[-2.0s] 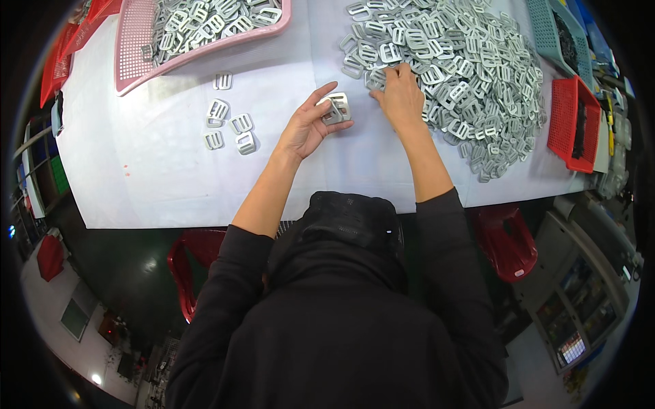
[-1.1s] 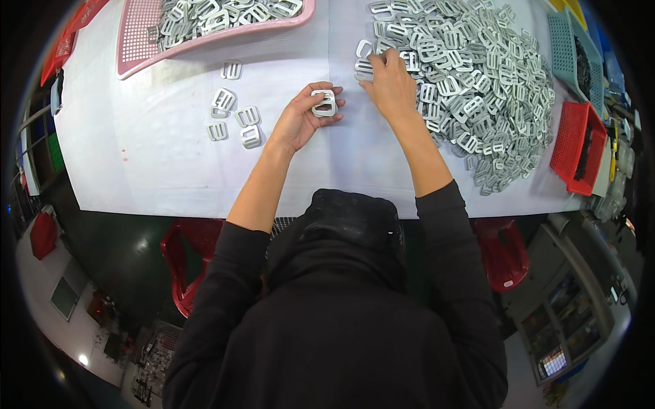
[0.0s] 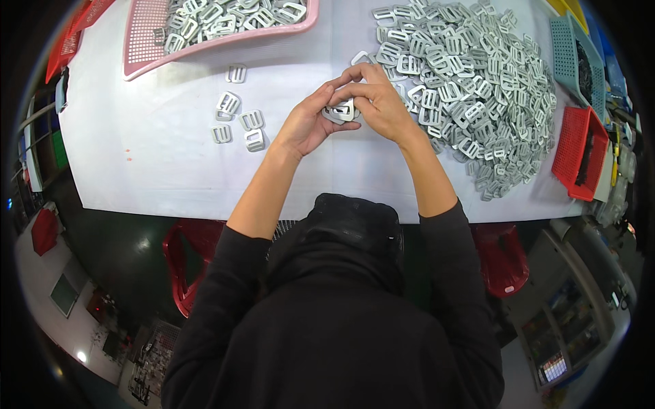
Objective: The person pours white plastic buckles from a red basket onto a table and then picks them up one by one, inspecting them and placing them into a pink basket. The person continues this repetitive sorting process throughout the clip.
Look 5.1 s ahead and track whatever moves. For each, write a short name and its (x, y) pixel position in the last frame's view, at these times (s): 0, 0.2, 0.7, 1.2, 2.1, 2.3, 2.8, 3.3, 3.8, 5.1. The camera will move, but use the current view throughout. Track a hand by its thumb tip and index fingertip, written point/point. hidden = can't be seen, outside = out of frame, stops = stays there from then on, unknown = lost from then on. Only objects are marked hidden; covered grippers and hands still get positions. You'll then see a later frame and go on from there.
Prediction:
stack of white plastic buckles: (341, 109) (308, 57) hidden hidden hidden hidden hidden hidden hidden hidden
stack of white plastic buckles: hidden hidden hidden (330, 92) (328, 94) (322, 90) (334, 98) (333, 102) (317, 79) hidden
white plastic buckle: hidden hidden (387, 55) (386, 84) hidden hidden hidden hidden hidden hidden
left hand: (327, 81)/(347, 81) (287, 34)/(315, 29) outside (331, 80)/(336, 68) (328, 88)/(327, 72) (324, 87)/(327, 71) (332, 90)/(343, 83) (323, 84)/(341, 81) (295, 61)/(313, 52) (361, 123)/(372, 118)
right hand: (359, 99)/(338, 99) (332, 43)/(313, 25) (391, 61)/(389, 42) (386, 86)/(388, 88) (380, 74)/(378, 66) (376, 80)/(374, 71) (357, 86)/(352, 71) (342, 107)/(339, 94) (317, 86)/(323, 61) (423, 125)/(433, 108)

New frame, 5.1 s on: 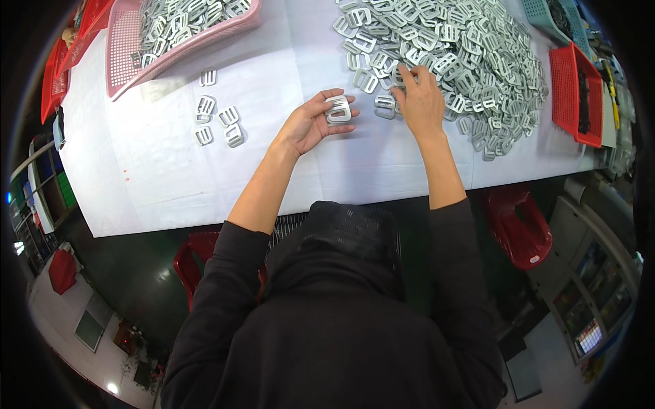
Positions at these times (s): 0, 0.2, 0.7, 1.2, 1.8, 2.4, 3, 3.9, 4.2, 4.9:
stack of white plastic buckles: (338, 109) (343, 108) (348, 113) (359, 122) (350, 118) (326, 111) (343, 117) (321, 102) (297, 70) (159, 8)
white plastic buckle: hidden hidden hidden hidden hidden (393, 94) (393, 94) (348, 89) hidden hidden
left hand: (331, 97)/(344, 92) (338, 95)/(349, 88) (348, 105)/(351, 92) (358, 111)/(369, 104) (350, 106)/(359, 99) (324, 101)/(330, 91) (341, 107)/(350, 98) (313, 86)/(329, 81) (284, 53)/(299, 45) (167, 8)/outside
right hand: (398, 88)/(403, 69) (391, 90)/(399, 81) (406, 113)/(408, 104) (379, 109)/(381, 112) (381, 116)/(382, 108) (391, 123)/(400, 119) (376, 116)/(377, 107) (358, 96)/(355, 94) (294, 67)/(314, 63) (385, 68)/(389, 52)

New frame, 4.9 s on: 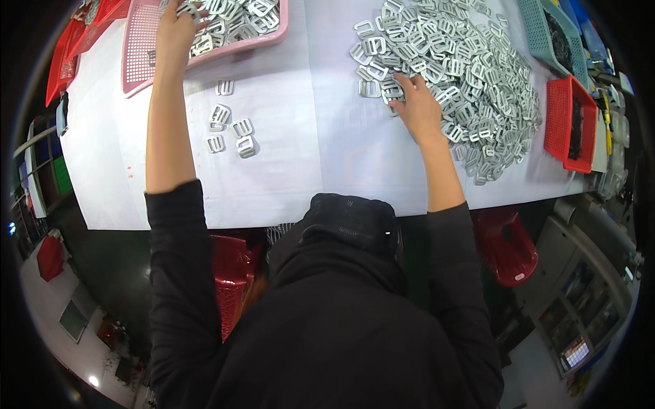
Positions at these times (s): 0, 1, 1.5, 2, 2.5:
stack of white plastic buckles: hidden (333, 110) (329, 106) (329, 104) (332, 91)
left hand: (195, 11)/outside (329, 97)/(336, 89) (324, 91)/(337, 85) (321, 90)/(335, 86) (324, 79)/(338, 75)
right hand: (395, 96)/(400, 81) (351, 96)/(354, 106) (378, 83)/(381, 70) (371, 93)/(375, 77) (382, 52)/(385, 45)

